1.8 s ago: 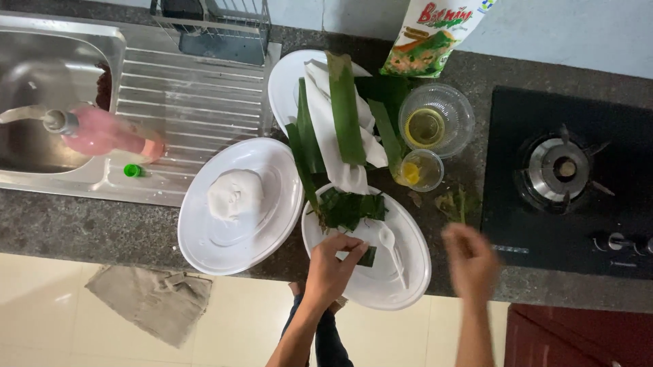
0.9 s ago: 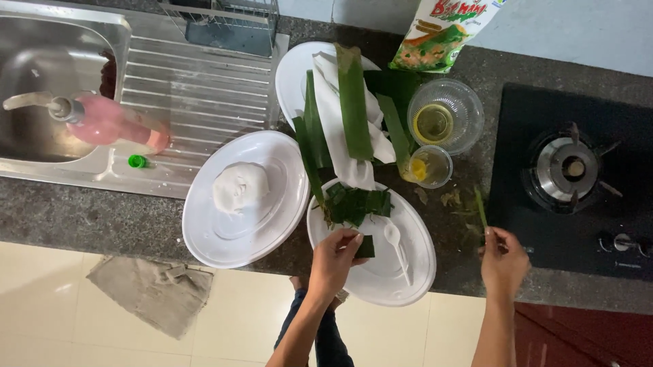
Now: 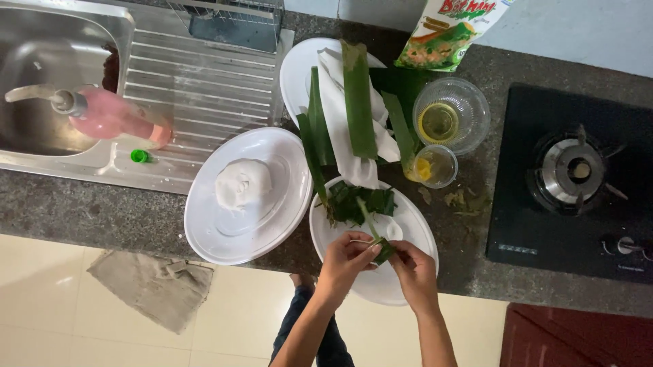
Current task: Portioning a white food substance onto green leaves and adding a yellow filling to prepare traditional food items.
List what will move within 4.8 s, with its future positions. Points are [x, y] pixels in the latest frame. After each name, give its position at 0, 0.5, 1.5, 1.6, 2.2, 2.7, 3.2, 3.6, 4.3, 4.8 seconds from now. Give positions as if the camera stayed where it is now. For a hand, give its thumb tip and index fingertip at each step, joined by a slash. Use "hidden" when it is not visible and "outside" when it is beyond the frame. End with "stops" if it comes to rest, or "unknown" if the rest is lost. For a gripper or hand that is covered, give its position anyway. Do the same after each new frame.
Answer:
small folded banana leaf packet: [382, 251] [376, 245] [369, 240] [371, 242] [371, 249] stops
thin banana leaf tying strip: [368, 221] [349, 224] [368, 239] [371, 241] hidden hidden hidden hidden hidden hidden
left hand: [378, 247]/[373, 243] [371, 243]/[366, 254] [360, 244]/[363, 240] [361, 247]/[367, 239] [366, 244]/[374, 238] stops
right hand: [388, 253]/[385, 245] [384, 256]/[381, 251] [372, 249]/[380, 239] [369, 253]/[379, 238] [378, 251]/[374, 243] [390, 248]/[390, 241] [421, 237]/[426, 229] [390, 257]/[389, 234] [376, 250]/[376, 231] [378, 246]/[378, 235]

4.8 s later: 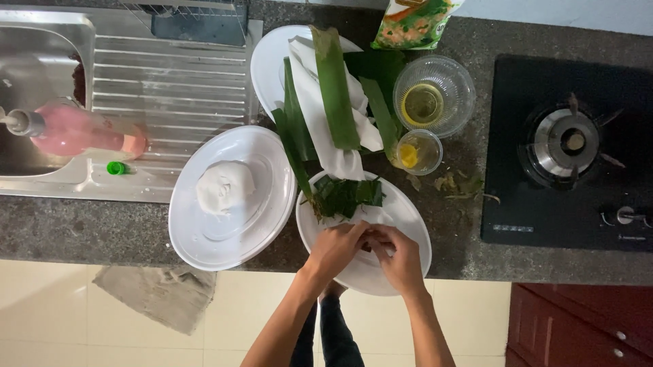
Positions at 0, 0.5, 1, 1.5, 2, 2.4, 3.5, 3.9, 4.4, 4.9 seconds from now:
small folded banana leaf packet: [366, 244] [367, 242] [366, 242] [367, 238] [368, 238] [376, 235] [365, 243] [361, 248] [363, 254] [369, 270]
left hand: [362, 237]/[365, 229] [361, 235]/[363, 234] [359, 237]/[364, 237] [362, 243]/[365, 241] [362, 245]/[363, 244] [356, 246]/[359, 243] [364, 246]/[361, 230] [361, 247]/[364, 245] [355, 254]/[360, 247] [360, 270]/[368, 255]
right hand: [369, 239]/[369, 227] [374, 247]/[375, 239] [371, 246]/[370, 238] [374, 246]/[373, 238] [372, 240]/[372, 233] [385, 234]/[385, 230] [379, 241]/[381, 236] [374, 245]/[379, 238] [380, 248]/[385, 245] [394, 264]/[405, 264]

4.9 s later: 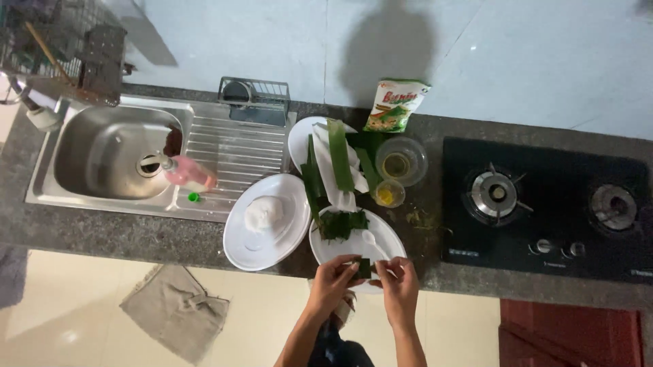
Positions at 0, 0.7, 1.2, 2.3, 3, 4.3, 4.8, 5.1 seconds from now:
small folded banana leaf packet: [363, 268] [366, 263] [376, 263] [381, 236] [358, 226] hidden hidden hidden
left hand: [357, 266]/[363, 259] [361, 262]/[363, 262] [373, 260]/[373, 259] [340, 265]/[339, 258] [325, 280]/[330, 277] [319, 259]/[318, 255] [282, 234]/[264, 215] [287, 235]/[266, 214]
right hand: [379, 264]/[387, 266] [385, 258]/[394, 264] [384, 263]/[376, 261] [383, 241]/[383, 240] [354, 231]/[351, 225] [385, 260]/[387, 259] [372, 261]/[383, 261] [371, 262]/[384, 261]

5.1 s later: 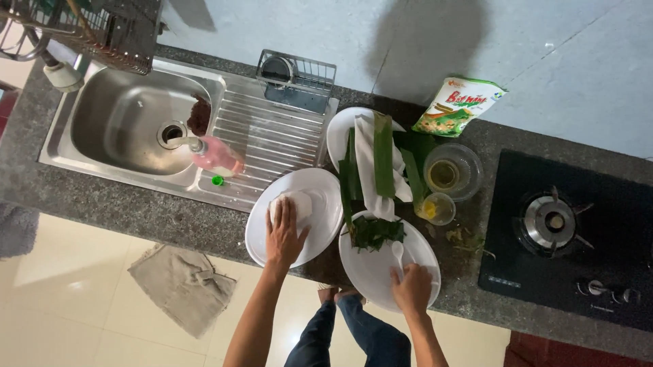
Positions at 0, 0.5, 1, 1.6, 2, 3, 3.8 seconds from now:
lump of white dough: [291, 207] [295, 204] [293, 204] [281, 210] [287, 212] [292, 231] [347, 241]
white oval dough plate: [294, 218] [294, 218] [294, 218] [300, 220] [307, 222] [307, 222] [297, 232]
left hand: [309, 226]/[291, 200] [310, 215]/[301, 189] [309, 210]/[290, 184] [263, 204]/[261, 208] [265, 206]/[263, 208] [268, 204]/[266, 205] [317, 214]/[352, 208]
right hand: [391, 269]/[405, 270] [393, 268]/[405, 269] [386, 263]/[401, 255] [290, 223]/[295, 194] [288, 220]/[297, 201] [297, 241]/[286, 227] [370, 251]/[358, 212]

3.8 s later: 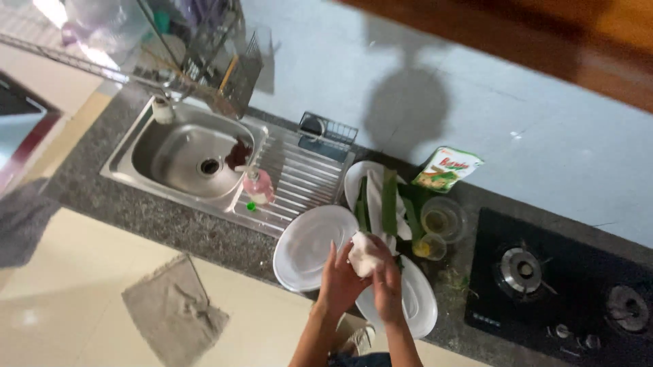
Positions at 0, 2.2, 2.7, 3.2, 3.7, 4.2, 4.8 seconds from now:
lump of white dough: [363, 255] [419, 289] [421, 291] [405, 290] [404, 287] [548, 354] [427, 298]
left hand: [334, 242]/[360, 239] [394, 245]/[422, 224] [414, 246]/[428, 219] [387, 248]/[398, 245] [410, 263]/[412, 230] [362, 240]/[405, 226] [396, 273]/[421, 238]
right hand: [379, 264]/[368, 238] [428, 283]/[437, 235] [437, 285]/[455, 243] [421, 284]/[434, 247] [413, 280]/[424, 249] [539, 358]/[539, 323] [410, 291]/[408, 253]

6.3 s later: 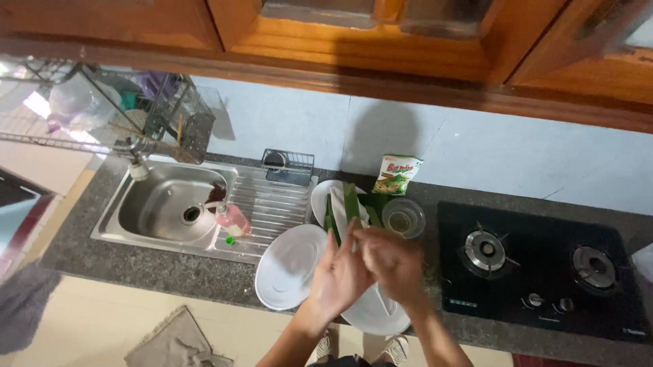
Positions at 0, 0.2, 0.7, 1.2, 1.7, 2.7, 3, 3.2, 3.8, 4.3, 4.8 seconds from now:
lump of white dough: [380, 261] [470, 296] [353, 265] [363, 252] [358, 266] [374, 254] [378, 247] [361, 250] [367, 252] [377, 246] [353, 258]
left hand: [335, 231]/[354, 218] [322, 225]/[352, 210] [333, 229]/[366, 215] [338, 232]/[360, 206] [344, 241]/[362, 233] [359, 247]/[365, 255] [345, 248]/[362, 241] [341, 247]/[360, 232] [359, 243]/[371, 249] [340, 243]/[355, 238] [361, 251]/[371, 238]
right hand: [368, 249]/[363, 245] [458, 311]/[449, 281] [326, 269]/[329, 231] [357, 253]/[352, 219] [344, 254]/[343, 244] [398, 221]/[390, 228] [410, 224]/[399, 219] [334, 269]/[335, 233] [368, 232]/[369, 229] [424, 220]/[426, 211] [344, 277]/[347, 231]

